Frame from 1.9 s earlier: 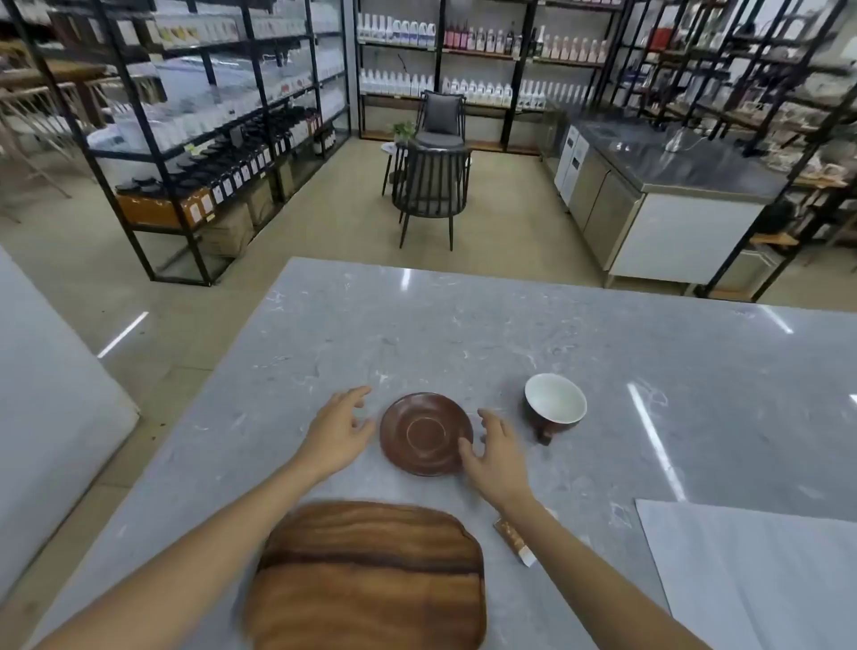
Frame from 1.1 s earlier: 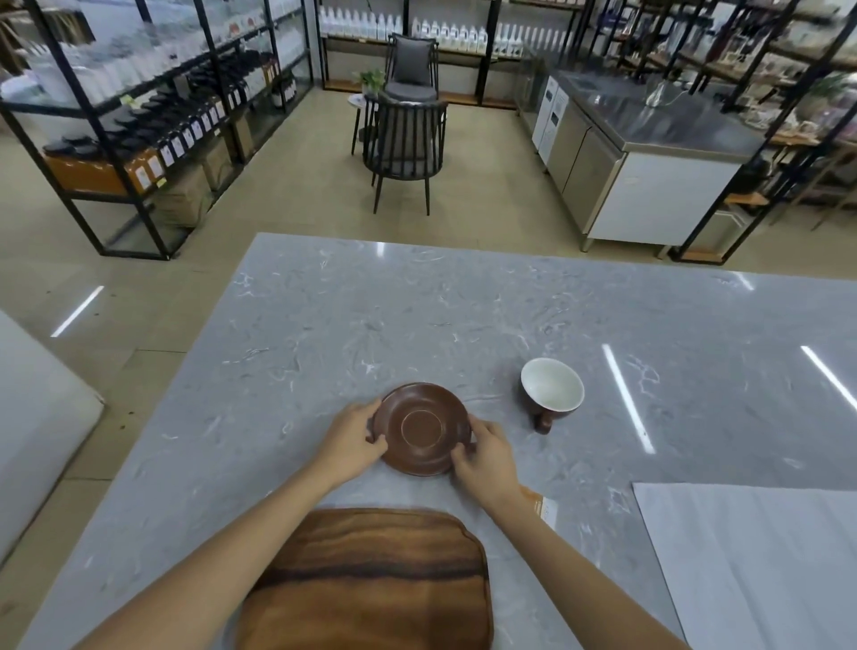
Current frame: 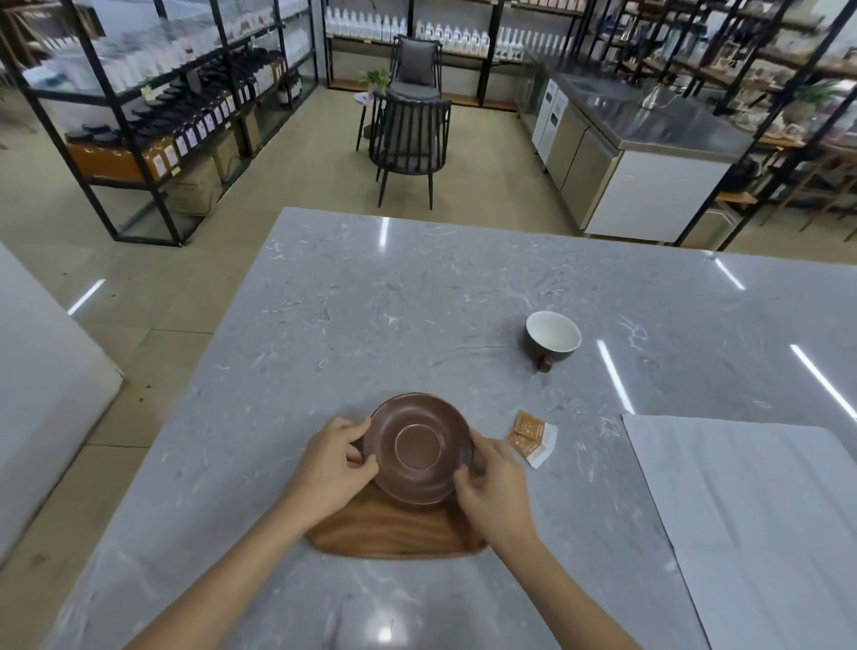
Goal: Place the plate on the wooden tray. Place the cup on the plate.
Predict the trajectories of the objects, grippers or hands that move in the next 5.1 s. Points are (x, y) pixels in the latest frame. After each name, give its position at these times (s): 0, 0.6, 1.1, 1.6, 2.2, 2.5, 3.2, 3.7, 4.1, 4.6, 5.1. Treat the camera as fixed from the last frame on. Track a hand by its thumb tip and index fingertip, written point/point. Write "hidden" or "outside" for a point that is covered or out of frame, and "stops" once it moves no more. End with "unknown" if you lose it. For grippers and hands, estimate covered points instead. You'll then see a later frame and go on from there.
brown ceramic saucer: (416, 448) (410, 481) (412, 484) (415, 483) (416, 484) (408, 483) stops
brown cup with white inside: (552, 338) (552, 338) (552, 338) (552, 338) (552, 338) (552, 338) (552, 338) (555, 333) (553, 333) (536, 330) (496, 344)
left hand: (374, 457)/(368, 413) (364, 499)/(355, 458) (363, 505)/(356, 463) (366, 502)/(357, 459) (367, 503)/(358, 460) (370, 479)/(374, 440) (492, 362)/(493, 324) (538, 349)/(536, 312) (537, 353)/(550, 316) (526, 356)/(525, 308) (488, 382)/(479, 316)
right hand: (466, 470)/(457, 423) (458, 504)/(451, 484) (453, 519)/(452, 492) (455, 515)/(453, 489) (456, 513)/(455, 487) (479, 500)/(478, 474) (563, 396)/(560, 390) (551, 367)/(546, 367) (549, 369)/(543, 373) (542, 377)/(534, 377) (509, 397)/(503, 400)

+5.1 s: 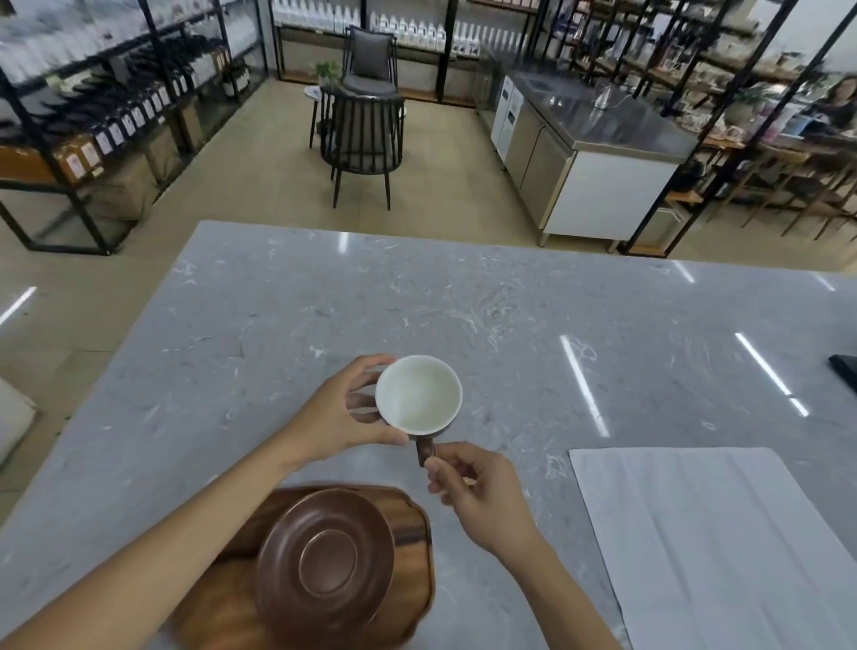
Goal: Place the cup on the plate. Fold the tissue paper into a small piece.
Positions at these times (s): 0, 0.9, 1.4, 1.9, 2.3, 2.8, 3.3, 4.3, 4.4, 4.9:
brown cup with white inside: (418, 397) (335, 534) (325, 552) (325, 555) (331, 546) (327, 551) (322, 542) stops
white tissue paper: (716, 552) (716, 552) (716, 552) (716, 552) (716, 552) (716, 552) (716, 552) (716, 552) (716, 552) (706, 587)
left hand: (407, 444)/(399, 362) (309, 607)/(314, 497) (295, 628)/(302, 518) (290, 624)/(287, 516) (292, 607)/(287, 521) (274, 562)/(279, 510) (505, 630)/(519, 602) (667, 626)/(664, 610) (665, 627)/(663, 615) (645, 589)/(649, 597)
right hand: (433, 460)/(425, 464) (336, 623)/(327, 639) (323, 645)/outside (336, 602)/(360, 533) (338, 607)/(370, 527) (344, 608)/(380, 526) (571, 593)/(568, 556) (837, 636)/(824, 592) (850, 633)/(837, 591) (846, 613)/(836, 608)

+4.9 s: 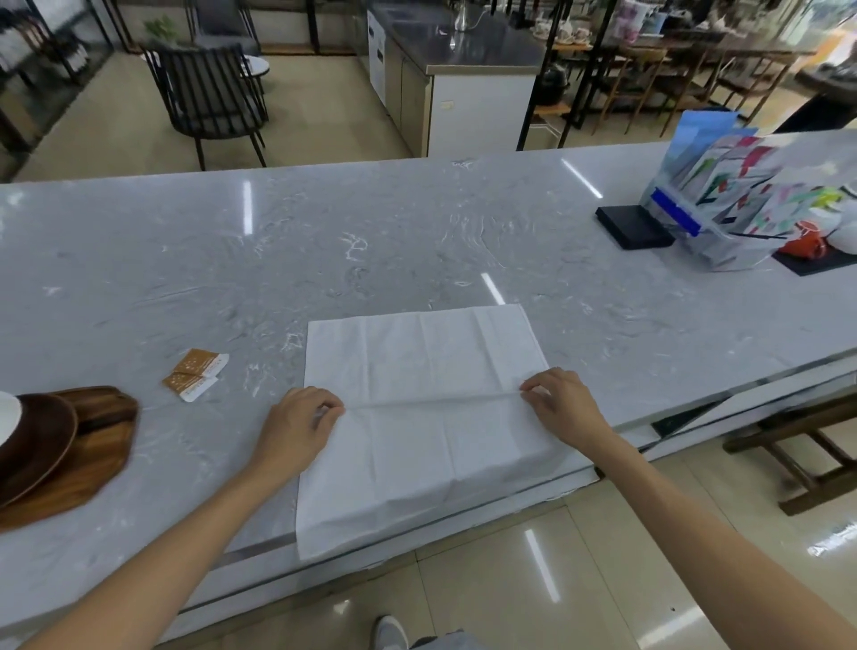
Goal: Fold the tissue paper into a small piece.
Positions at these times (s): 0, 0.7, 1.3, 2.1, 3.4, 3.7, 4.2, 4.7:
white tissue paper: (431, 409) (413, 410) (413, 408) (410, 378) (362, 325) (360, 330) (363, 370) (362, 374)
left hand: (335, 412)/(338, 417) (274, 518)/(261, 527) (286, 575)/(303, 524) (264, 455)/(285, 436) (172, 182)/(162, 195) (194, 260)/(199, 258) (200, 395)/(213, 383) (231, 460)/(240, 448)
right hand: (530, 396)/(526, 395) (527, 464)/(557, 445) (522, 459)/(555, 434) (518, 291)/(527, 319) (479, 143)/(476, 155) (479, 218)/(476, 221) (490, 330)/(485, 328) (498, 394)/(489, 386)

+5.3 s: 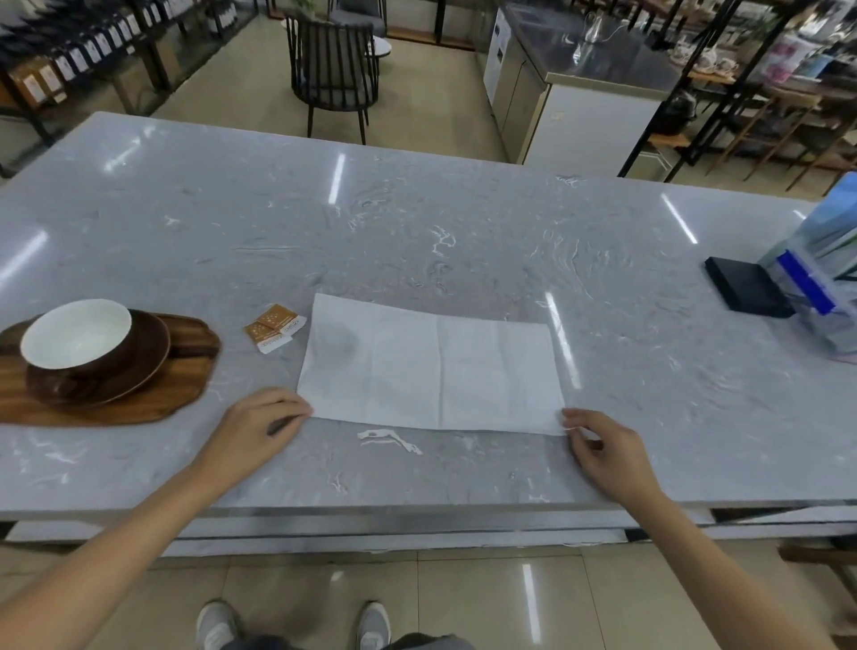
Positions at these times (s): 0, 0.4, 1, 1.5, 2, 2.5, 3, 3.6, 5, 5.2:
white tissue paper: (437, 371) (431, 370) (435, 370) (432, 370) (432, 370) (435, 371) (451, 369) (448, 382) (448, 306) (449, 309)
left hand: (298, 428)/(309, 417) (289, 419)/(300, 412) (294, 420)/(307, 412) (317, 403)/(318, 403) (387, 343)/(391, 314) (371, 326)/(376, 301) (384, 363)/(372, 334) (499, 295)/(500, 277) (408, 198)/(414, 197) (403, 223)/(412, 219)
right hand: (577, 439)/(568, 426) (566, 433)/(561, 421) (575, 441)/(566, 426) (559, 420)/(564, 429) (431, 349)/(427, 323) (514, 334)/(513, 311) (496, 289)/(485, 267) (562, 343)/(578, 333) (509, 210)/(506, 215) (519, 231)/(516, 233)

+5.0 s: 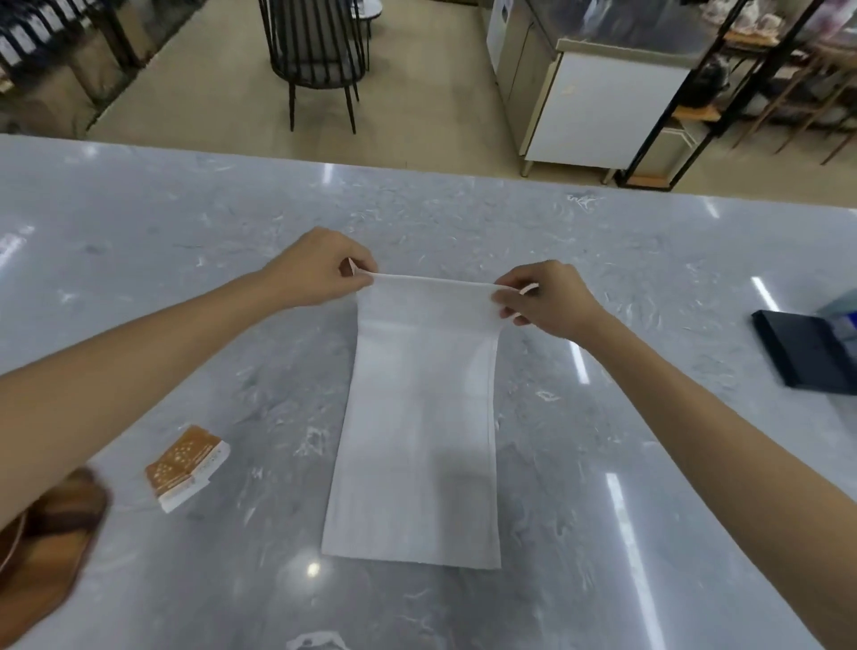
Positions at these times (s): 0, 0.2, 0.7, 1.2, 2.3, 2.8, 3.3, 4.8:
white tissue paper: (419, 422) (416, 451) (414, 482) (416, 475) (419, 480) (419, 480) (419, 477) (335, 558)
left hand: (363, 279)/(371, 276) (348, 335)/(361, 329) (329, 503)/(340, 503) (321, 563)/(329, 559) (407, 438)/(400, 389) (384, 428)/(374, 379) (376, 416)/(373, 396) (249, 544)/(250, 536)
right hand: (501, 292)/(498, 297) (513, 343)/(508, 344) (497, 509)/(493, 499) (490, 570)/(488, 562) (448, 436)/(465, 395) (467, 435)/(484, 395) (478, 431)/(484, 401) (446, 535)/(449, 504)

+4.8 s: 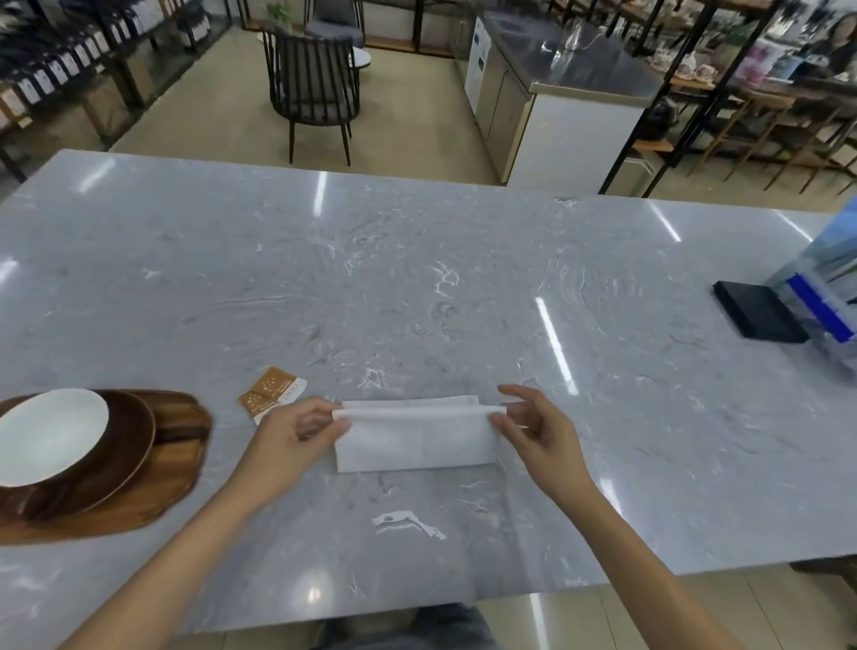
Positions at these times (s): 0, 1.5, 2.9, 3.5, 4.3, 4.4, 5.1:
white tissue paper: (416, 433) (405, 432) (430, 430) (428, 432) (423, 458) stops
left hand: (348, 428)/(349, 421) (376, 429)/(379, 386) (421, 378)/(429, 357) (414, 392)/(426, 383) (388, 497)/(400, 472) (387, 494)/(397, 472) (412, 461)/(421, 414)
right hand: (497, 418)/(499, 393) (436, 416)/(442, 381) (468, 381)/(469, 373) (472, 395)/(464, 380) (447, 505)/(443, 490) (446, 506)/(442, 491) (436, 467)/(452, 420)

